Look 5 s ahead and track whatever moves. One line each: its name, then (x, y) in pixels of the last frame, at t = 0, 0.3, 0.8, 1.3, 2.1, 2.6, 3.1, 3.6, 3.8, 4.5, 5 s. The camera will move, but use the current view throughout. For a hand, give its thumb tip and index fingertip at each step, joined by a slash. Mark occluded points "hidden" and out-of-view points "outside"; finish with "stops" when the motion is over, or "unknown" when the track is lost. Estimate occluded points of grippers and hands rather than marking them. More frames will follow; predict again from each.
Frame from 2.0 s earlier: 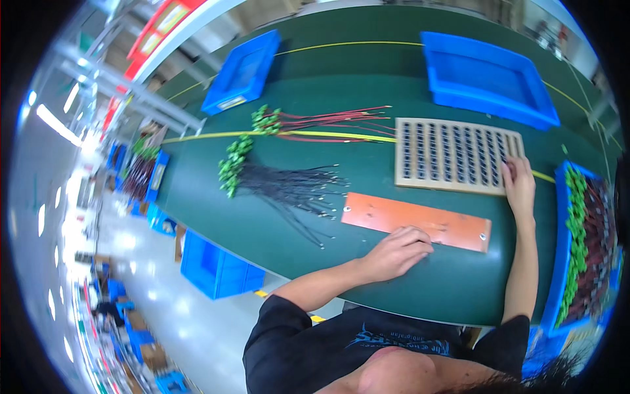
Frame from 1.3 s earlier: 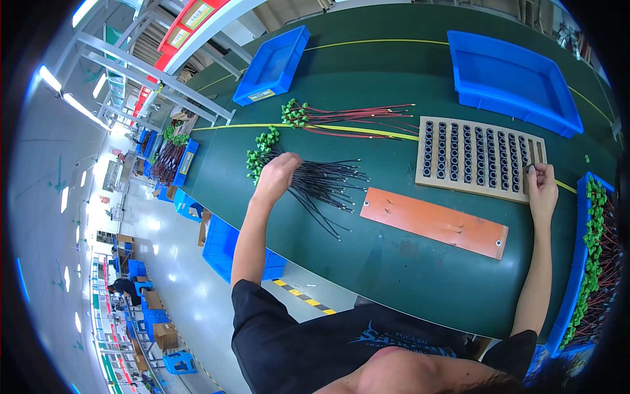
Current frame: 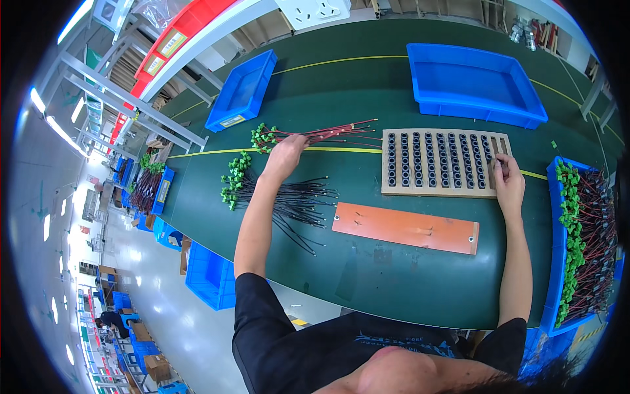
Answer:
black wire with green connector: (256, 160) (245, 152) (226, 138) (357, 183) (392, 180) (404, 171) (414, 160) (429, 211) (449, 214) (441, 231) (438, 228)
red wire with green connector: (315, 137) (298, 137) (199, 117) (360, 181) (397, 179) (405, 171) (415, 162) (431, 212) (451, 215) (439, 227) (429, 229)
black ferrite sleeve: (495, 162) (495, 162) (497, 162) (469, 174) (456, 156) (430, 164) (470, 143) (454, 198) (423, 233) (401, 222) (391, 223)
left hand: (305, 146)/(304, 139) (280, 136)/(280, 133) (201, 119)/(201, 111) (381, 183)/(378, 180) (416, 183)/(416, 181) (408, 177)/(411, 174) (387, 167)/(386, 165) (400, 222)/(402, 223) (402, 247)/(401, 251) (352, 229)/(360, 218) (348, 215)/(356, 211)
right hand: (498, 163)/(499, 156) (499, 162)/(500, 155) (499, 163)/(500, 154) (473, 170)/(468, 162) (464, 154)/(452, 143) (439, 163)/(437, 143) (480, 145)/(467, 129) (458, 200)/(448, 191) (421, 235)/(412, 225) (400, 224)/(393, 215) (391, 223)/(384, 216)

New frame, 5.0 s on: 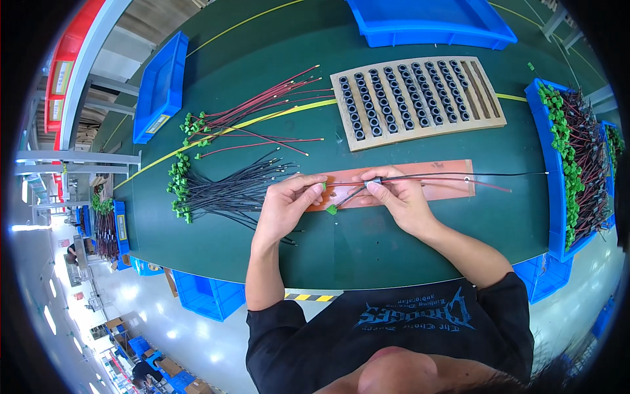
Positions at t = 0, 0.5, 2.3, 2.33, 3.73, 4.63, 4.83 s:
black wire with green connector: (428, 175) (421, 164) (348, 162) (347, 162) (387, 162) (396, 177) (404, 190)
red wire with green connector: (418, 178) (416, 174) (345, 158) (344, 159) (386, 150) (396, 175) (407, 191)
black ferrite sleeve: (373, 182) (375, 180) (369, 181) (368, 181) (404, 166) stops
left hand: (319, 188)/(326, 179) (333, 215)/(330, 194) (277, 151)/(276, 130) (274, 151)/(273, 130) (365, 164)/(365, 159) (383, 183)/(384, 180) (385, 191)/(389, 189)
right hand: (373, 183)/(361, 176) (373, 181)/(363, 175) (358, 182)/(360, 183) (358, 182)/(360, 183) (407, 170)/(399, 158) (411, 168)/(415, 162) (412, 166)/(416, 163)

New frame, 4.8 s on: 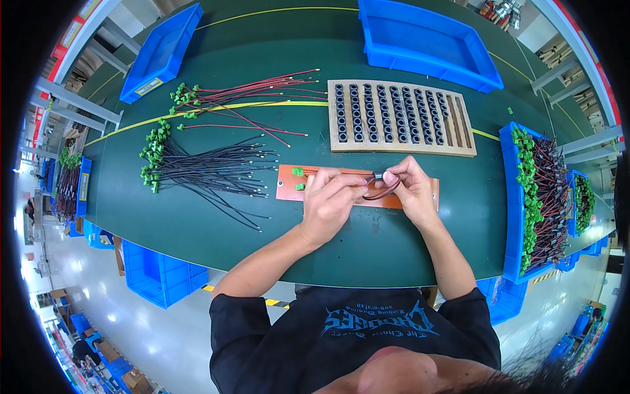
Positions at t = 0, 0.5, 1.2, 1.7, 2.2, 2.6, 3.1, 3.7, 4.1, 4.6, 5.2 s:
black wire with green connector: (374, 195) (372, 187) (370, 177) (366, 178) (364, 176) (364, 175) (365, 179) (367, 180) (366, 176) (366, 179) (364, 184)
red wire with green connector: (376, 197) (373, 188) (371, 173) (366, 174) (365, 171) (365, 170) (366, 175) (368, 178) (367, 174) (367, 175) (367, 182)
black ferrite sleeve: (379, 176) (378, 178) (377, 178) (376, 178) (370, 179) (368, 179) (370, 181) (371, 179) (367, 179) (368, 186) (367, 186)
left hand: (356, 193)/(361, 191) (357, 184)/(360, 180) (360, 184)/(357, 184) (356, 188)/(351, 186) (357, 186)/(348, 187) (355, 186)/(346, 186) (360, 188)/(351, 188) (356, 187)/(353, 186) (359, 187)/(352, 184) (358, 189)/(351, 183) (361, 195)/(358, 180)
right hand: (385, 175)/(389, 174) (384, 177)/(389, 177) (383, 179)/(387, 175) (382, 182)/(384, 174) (379, 183)/(382, 174) (381, 182)/(380, 174) (383, 181)/(384, 173) (385, 178)/(385, 169) (383, 182)/(378, 173) (389, 176)/(382, 176) (377, 192)/(375, 175)

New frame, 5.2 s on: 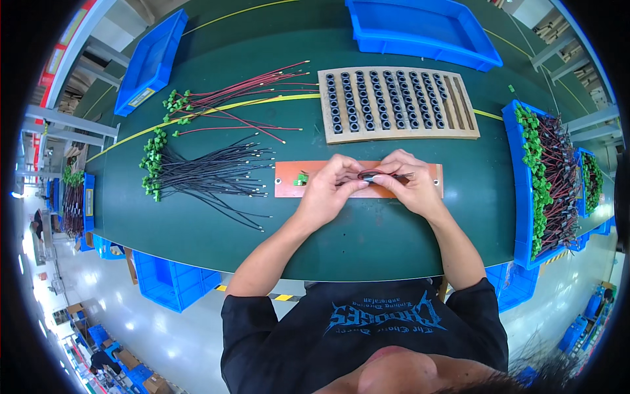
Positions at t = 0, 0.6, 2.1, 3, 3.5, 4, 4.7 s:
black wire with green connector: (364, 175) (353, 178) (353, 174) (361, 180) (379, 170) (386, 171) (386, 174)
red wire with green connector: (366, 172) (351, 175) (351, 171) (362, 177) (380, 167) (386, 169) (387, 172)
black ferrite sleeve: (367, 177) (369, 172) (369, 168) (370, 179) (389, 168) (395, 171) (394, 176)
left hand: (361, 186)/(358, 171) (291, 182)/(296, 169) (294, 189)/(296, 168) (367, 185)/(371, 172) (385, 172)/(387, 171) (388, 174)/(390, 174) (389, 178)/(389, 177)
right hand: (378, 182)/(374, 165) (378, 174)/(374, 165) (380, 168)/(375, 161) (398, 180)/(397, 174) (403, 171)/(397, 166) (405, 170)/(395, 168) (401, 173)/(396, 175)

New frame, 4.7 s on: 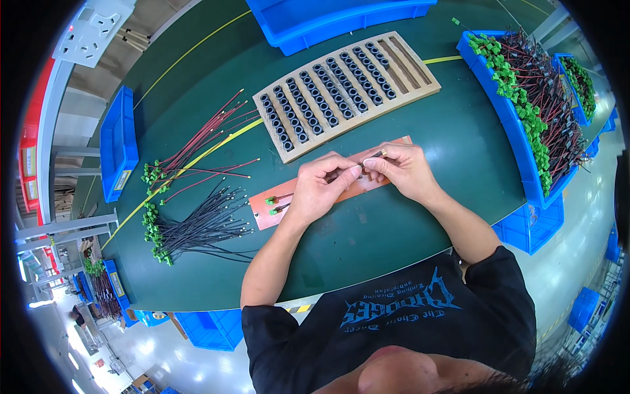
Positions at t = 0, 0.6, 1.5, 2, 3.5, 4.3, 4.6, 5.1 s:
black wire with green connector: (352, 169) (336, 185) (338, 183) (342, 181) (346, 180) (348, 179) (344, 181) (334, 184)
red wire with green connector: (352, 167) (336, 182) (338, 180) (342, 178) (346, 177) (348, 176) (343, 178) (333, 182)
black ferrite sleeve: (361, 167) (340, 183) (345, 180) (347, 178) (350, 178) (352, 176) (350, 176) (347, 177)
left hand: (356, 172)/(358, 171) (343, 199)/(337, 177) (347, 188)/(339, 178) (344, 187)/(340, 178) (349, 187)/(341, 178) (351, 186)/(348, 172) (347, 196)/(337, 167) (317, 187)/(316, 172)
right hand: (367, 162)/(364, 166) (373, 167)/(379, 167) (384, 155)/(392, 157) (385, 153)/(394, 155) (393, 149)/(400, 152) (392, 154)/(402, 155) (394, 153)/(404, 154) (352, 190)/(350, 164)

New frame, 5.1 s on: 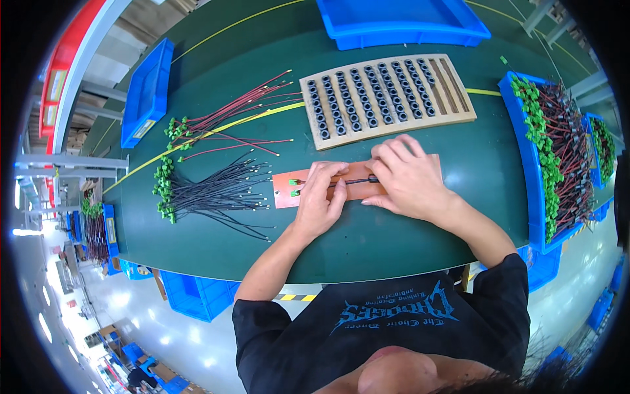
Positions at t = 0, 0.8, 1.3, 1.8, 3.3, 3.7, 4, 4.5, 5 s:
black wire with green connector: (359, 181) (360, 177) (377, 166) (402, 213) hidden hidden hidden hidden hidden
red wire with green connector: (359, 179) (359, 175) (381, 162) (404, 209) hidden hidden hidden hidden hidden
black ferrite sleeve: (373, 178) (367, 173) (373, 174) (400, 220) hidden hidden hidden hidden hidden
red wire with green connector: (235, 147) (235, 147) (235, 147) (235, 147) (235, 147) (229, 151) (225, 143) (207, 195) (103, 164)
black wire with green connector: hidden hidden hidden hidden hidden hidden hidden (211, 192) (145, 196)
left hand: (343, 181)/(346, 166) (355, 184)/(350, 180) (367, 195)/(376, 194) (392, 232)/(396, 236) (398, 224)/(401, 218) (226, 168)/(230, 157) (208, 151)/(210, 147) (202, 192)/(201, 184) (123, 178)/(122, 172)
right hand: (374, 192)/(380, 166) (379, 171)/(377, 163) (421, 162)/(427, 125) (427, 154)/(411, 160) (438, 83)/(442, 81) (430, 80)/(436, 78) (435, 77)/(439, 75) (432, 78)/(438, 76) (440, 74)/(438, 67)

